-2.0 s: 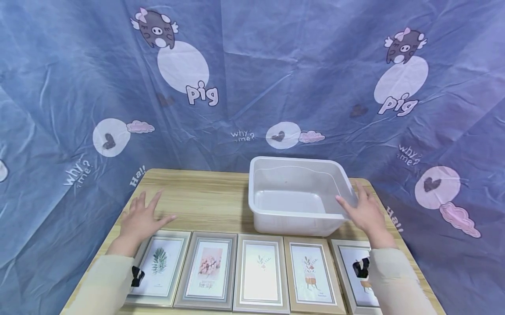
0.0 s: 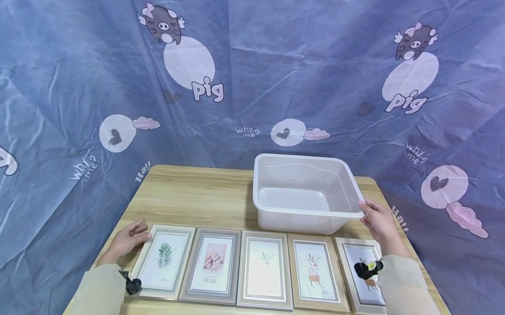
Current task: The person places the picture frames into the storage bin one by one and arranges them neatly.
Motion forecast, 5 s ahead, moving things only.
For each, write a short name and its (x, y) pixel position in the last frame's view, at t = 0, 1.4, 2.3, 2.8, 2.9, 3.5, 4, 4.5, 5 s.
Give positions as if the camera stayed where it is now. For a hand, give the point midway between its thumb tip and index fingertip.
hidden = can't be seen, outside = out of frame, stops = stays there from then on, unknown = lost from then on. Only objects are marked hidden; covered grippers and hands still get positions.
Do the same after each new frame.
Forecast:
champagne picture frame with green leaf print: (163, 261) (159, 255) (154, 245) (151, 229) (153, 223) (159, 172) (176, 157) (195, 139) (225, 124)
left hand: (147, 228) (152, 225) (147, 209) (143, 198) (142, 194) (145, 165) (160, 150) (176, 128) (206, 109)

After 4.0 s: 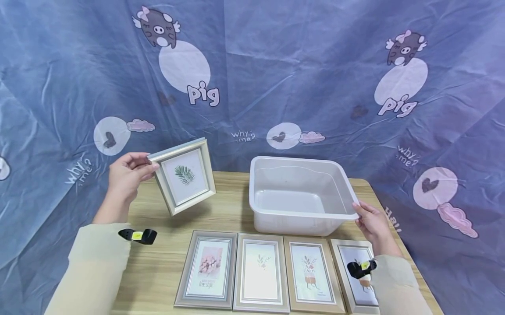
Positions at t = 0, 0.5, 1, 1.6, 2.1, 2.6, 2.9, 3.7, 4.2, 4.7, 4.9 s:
champagne picture frame with green leaf print: (185, 177) (204, 154) (233, 136) (267, 144) (273, 158) (271, 170) (269, 176) (264, 182) (260, 184) stops
left hand: (155, 161) (172, 138) (205, 118) (247, 128) (257, 146) (259, 164) (261, 174) (263, 187) (263, 191) (266, 196) (265, 198)

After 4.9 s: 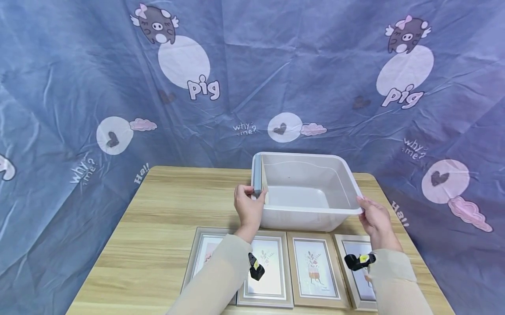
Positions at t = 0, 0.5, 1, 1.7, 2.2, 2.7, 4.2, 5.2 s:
silver picture frame with pink flower print: (206, 257) (206, 257) (206, 257) (206, 257) (206, 257) (221, 262) (217, 257) (210, 244)
left hand: (264, 191) (264, 190) (263, 188) (240, 200) (215, 214) (204, 228) (200, 223) (187, 209)

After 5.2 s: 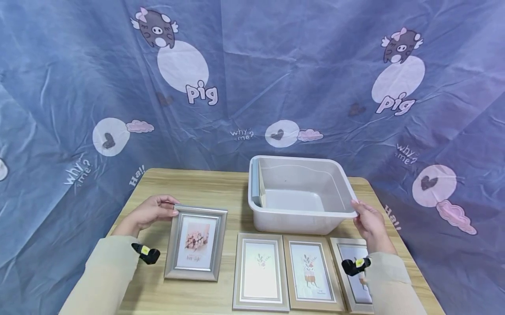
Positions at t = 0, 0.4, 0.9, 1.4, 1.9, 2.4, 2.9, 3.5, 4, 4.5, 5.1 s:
silver picture frame with pink flower print: (196, 242) (195, 210) (193, 168) (207, 132) (245, 122) (274, 139) (273, 165) (269, 177) (266, 177) stops
left hand: (180, 211) (171, 189) (166, 162) (178, 132) (219, 118) (252, 135) (259, 161) (264, 181) (267, 188) (269, 192) (270, 195)

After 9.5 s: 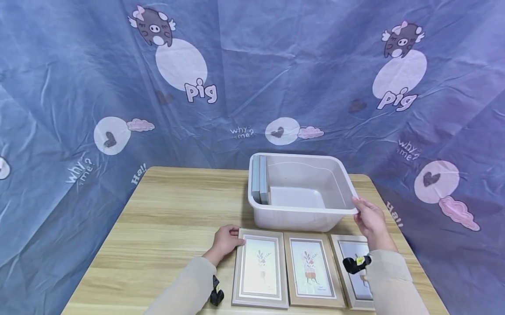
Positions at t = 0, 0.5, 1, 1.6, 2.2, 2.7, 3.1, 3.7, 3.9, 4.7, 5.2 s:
cream picture frame with potted plant print: (260, 268) (257, 266) (257, 264) (261, 262) (292, 218) (314, 176) (318, 162) (314, 171) (310, 166) (297, 180) (291, 180)
left hand: (247, 238) (247, 234) (248, 230) (249, 225) (263, 186) (278, 152) (287, 149) (288, 161) (286, 161) (289, 182) (289, 188)

